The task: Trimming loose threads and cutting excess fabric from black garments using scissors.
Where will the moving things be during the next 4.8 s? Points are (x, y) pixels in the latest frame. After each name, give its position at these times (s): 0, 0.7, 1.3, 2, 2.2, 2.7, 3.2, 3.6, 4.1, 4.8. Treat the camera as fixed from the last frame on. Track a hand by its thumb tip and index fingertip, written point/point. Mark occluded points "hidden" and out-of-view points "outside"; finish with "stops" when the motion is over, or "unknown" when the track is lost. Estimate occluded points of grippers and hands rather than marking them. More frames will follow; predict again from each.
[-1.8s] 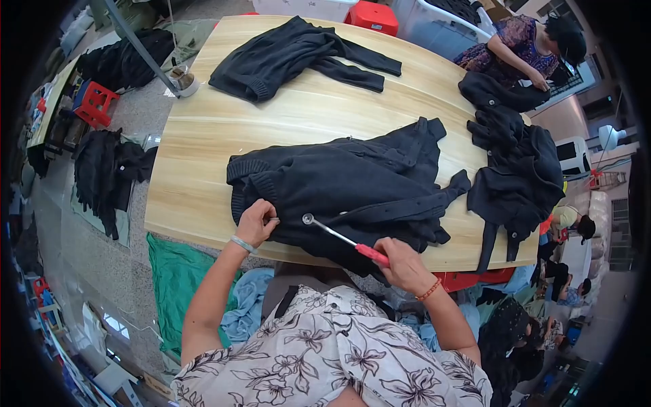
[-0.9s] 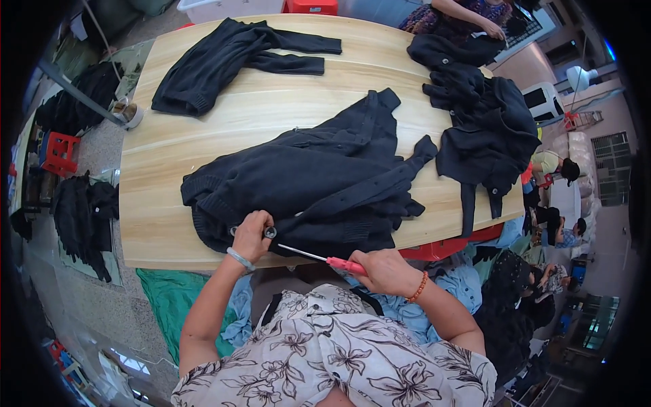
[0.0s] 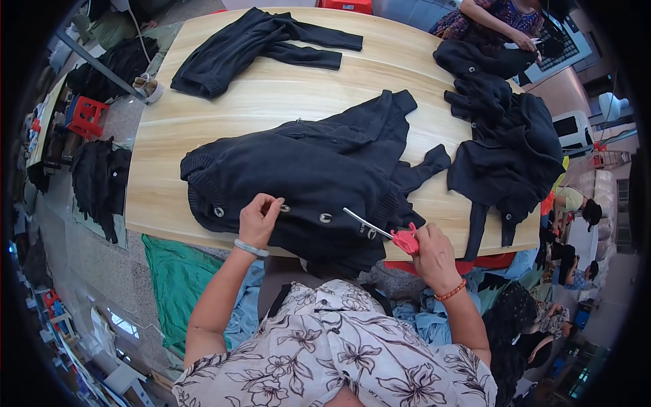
red air blow gun with metal nozzle: (401, 239) (347, 256) (374, 275) (390, 280) (388, 285) (408, 283) (414, 282) (426, 268) (395, 194) (399, 7)
black buttoned knit cardigan: (300, 195) (299, 192) (311, 195) (312, 200) (315, 198) (308, 194) (303, 192) (299, 194) (303, 188) (293, 97)
left hand: (282, 203)/(276, 206) (282, 228)/(284, 222) (317, 233)/(322, 227) (344, 239)/(347, 237) (346, 242)/(351, 235) (366, 234)/(369, 233) (374, 232)/(374, 231) (381, 239)/(379, 234) (229, 212)/(220, 213) (202, 46)/(202, 47)
right hand: (419, 251)/(417, 233) (365, 268)/(362, 254) (388, 287)/(389, 275) (397, 294)/(400, 284) (395, 301)/(396, 289) (411, 297)/(415, 289) (418, 293)/(421, 287) (418, 276)/(423, 275) (372, 218)/(387, 201) (391, 24)/(403, 27)

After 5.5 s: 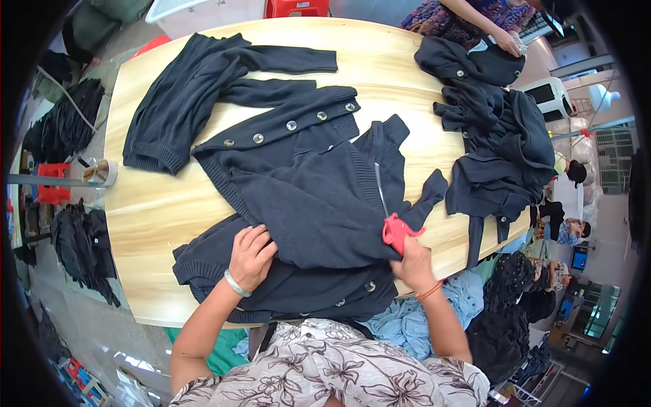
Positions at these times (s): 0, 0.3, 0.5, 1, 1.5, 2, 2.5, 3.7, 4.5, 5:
red air blow gun with metal nozzle: (395, 230) (418, 112) (346, 168) (297, 214) (327, 172) (444, 184) (428, 183) (433, 215) (365, 243) (384, 247)
black buttoned knit cardigan: (305, 193) (320, 172) (300, 171) (301, 169) (329, 169) (340, 195) (315, 196) (319, 186) (305, 180) (305, 180)
left hand: (269, 256)/(274, 243) (252, 227)/(254, 225) (266, 229)/(259, 218) (289, 250)/(291, 236) (273, 225)/(279, 221) (183, 265)/(191, 258) (214, 253)/(214, 247) (389, 239)/(395, 214) (358, 229)/(366, 205) (382, 234)/(385, 207)
right hand: (391, 259)/(398, 235) (410, 140)/(427, 132) (342, 201)/(348, 178) (300, 248)/(309, 226) (336, 202)/(346, 193) (448, 216)/(451, 211) (425, 205)/(430, 197) (433, 230)/(438, 215) (378, 258)/(384, 256) (395, 264)/(393, 249)

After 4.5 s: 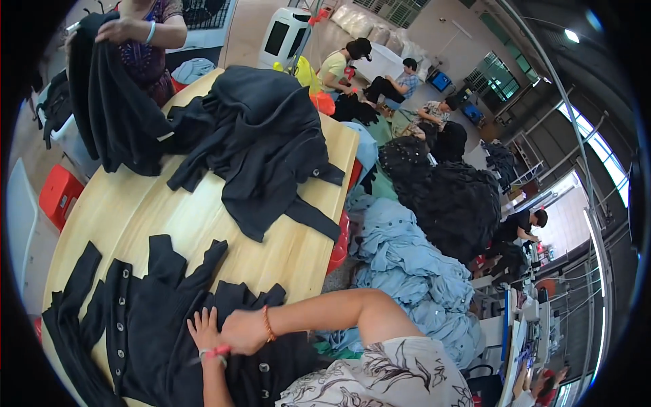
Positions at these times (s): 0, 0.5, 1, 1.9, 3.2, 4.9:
red air blow gun with metal nozzle: (217, 352) (229, 340) (229, 363) (196, 389) (135, 298) (151, 316)
black buttoned knit cardigan: (168, 331) (168, 331) (168, 331) (173, 330) (154, 324) (97, 359)
left hand: (227, 328)/(212, 309) (235, 319)/(214, 301) (228, 384)/(195, 377) outside (134, 374)/(121, 385) unknown
right hand: (236, 349)/(241, 341) (247, 342)/(236, 332) (243, 362)/(231, 355) (205, 390)/(207, 379) (151, 314)/(149, 301) (165, 323)/(166, 317)

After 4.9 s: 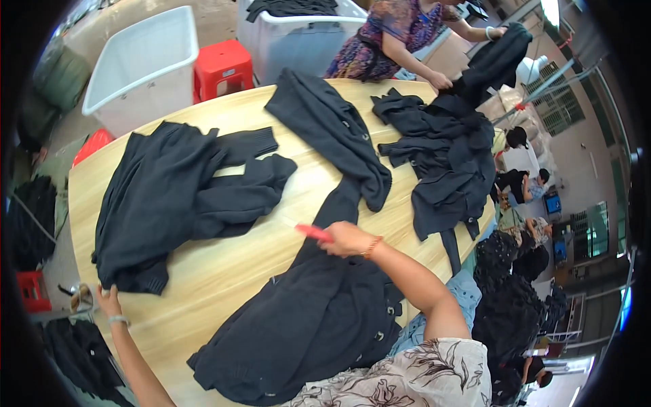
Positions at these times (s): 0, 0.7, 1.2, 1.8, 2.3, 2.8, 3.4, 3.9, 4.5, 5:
red air blow gun with metal nozzle: (311, 232) (393, 191) (513, 233) (375, 287) (367, 258) (412, 229) (409, 272) (405, 334) (363, 372) (385, 361)
black buttoned knit cardigan: (168, 209) (178, 193) stops
black buttoned knit cardigan: (334, 132) (359, 141) (467, 246) (323, 340) (319, 332) (330, 327) (328, 330) (327, 354) (318, 341) (318, 337)
left hand: (111, 284)/(99, 280) (344, 238)/(323, 220) (443, 224)/(449, 212) (228, 399)/(214, 384) (314, 376)/(313, 364) (295, 368)/(297, 362) (289, 376)/(293, 366) (296, 373)/(293, 371) (292, 372)/(293, 371) (329, 353)/(322, 345)
right hand: (323, 248)/(325, 243) (394, 214)/(398, 205) (496, 281)/(491, 260) (380, 320)/(378, 298) (379, 281)/(380, 265) (413, 253)/(419, 236) (421, 284)/(422, 280) (418, 330)/(423, 324) (377, 378)/(381, 368) (394, 368)/(390, 359)

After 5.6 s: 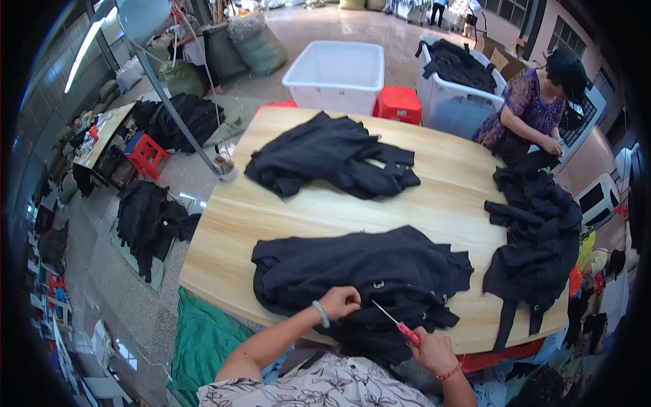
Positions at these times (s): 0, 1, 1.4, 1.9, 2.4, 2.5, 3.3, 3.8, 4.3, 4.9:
red air blow gun with metal nozzle: (406, 332) (435, 324) (440, 343) (446, 348) (447, 350) (448, 349) (433, 296) (435, 288) (457, 259) (438, 274)
black buttoned knit cardigan: (361, 275) (379, 276) (377, 275) (378, 276) (377, 273) (370, 272) (356, 277) (348, 272) stops
left hand: (358, 306)/(357, 302) (367, 319)/(368, 315) (394, 311)/(398, 307) (415, 308)/(420, 301) (426, 304)/(432, 294) (420, 303)/(426, 295) (319, 313)/(324, 297) (330, 301)/(334, 293) (298, 235)/(302, 226) (280, 296)/(277, 282)
right hand: (406, 347)/(413, 339) (437, 334)/(439, 329) (445, 353)/(448, 349) (448, 359)/(452, 356) (449, 359)/(452, 356) (448, 359)/(452, 357) (428, 316)/(433, 301) (423, 313)/(428, 289) (450, 270)/(454, 256) (421, 291)/(432, 281)

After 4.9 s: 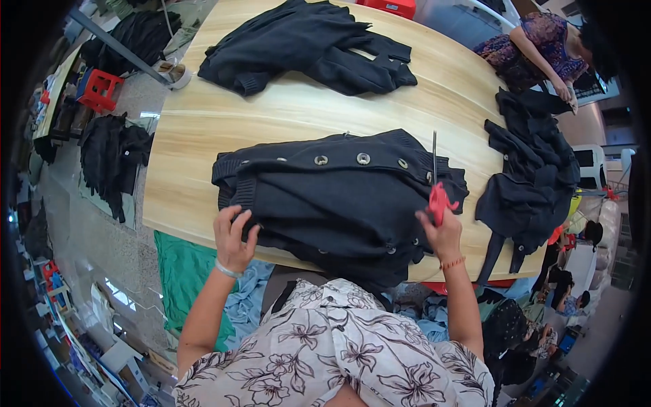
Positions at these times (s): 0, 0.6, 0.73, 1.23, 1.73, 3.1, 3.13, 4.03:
red air blow gun with metal nozzle: (437, 199) (396, 214) (385, 229) (384, 203) (361, 222) (389, 217) (384, 212) (632, 196)
black buttoned knit cardigan: (336, 193) (340, 195) (339, 195) (337, 189) (340, 194) (346, 184) (344, 185) (521, 215)
left hand: (253, 224)/(248, 209) (263, 223)/(266, 216) (259, 226)/(263, 219) (258, 219)/(268, 208) (252, 243)/(258, 236) (262, 219)/(259, 211) (276, 225)/(275, 217) (506, 262)/(502, 258)
right hand: (417, 217)/(430, 206) (391, 232)/(398, 226) (379, 247)/(385, 241) (379, 220)/(386, 208) (357, 241)/(363, 232) (371, 253)/(371, 218) (367, 253)/(368, 211) (613, 195)/(611, 174)

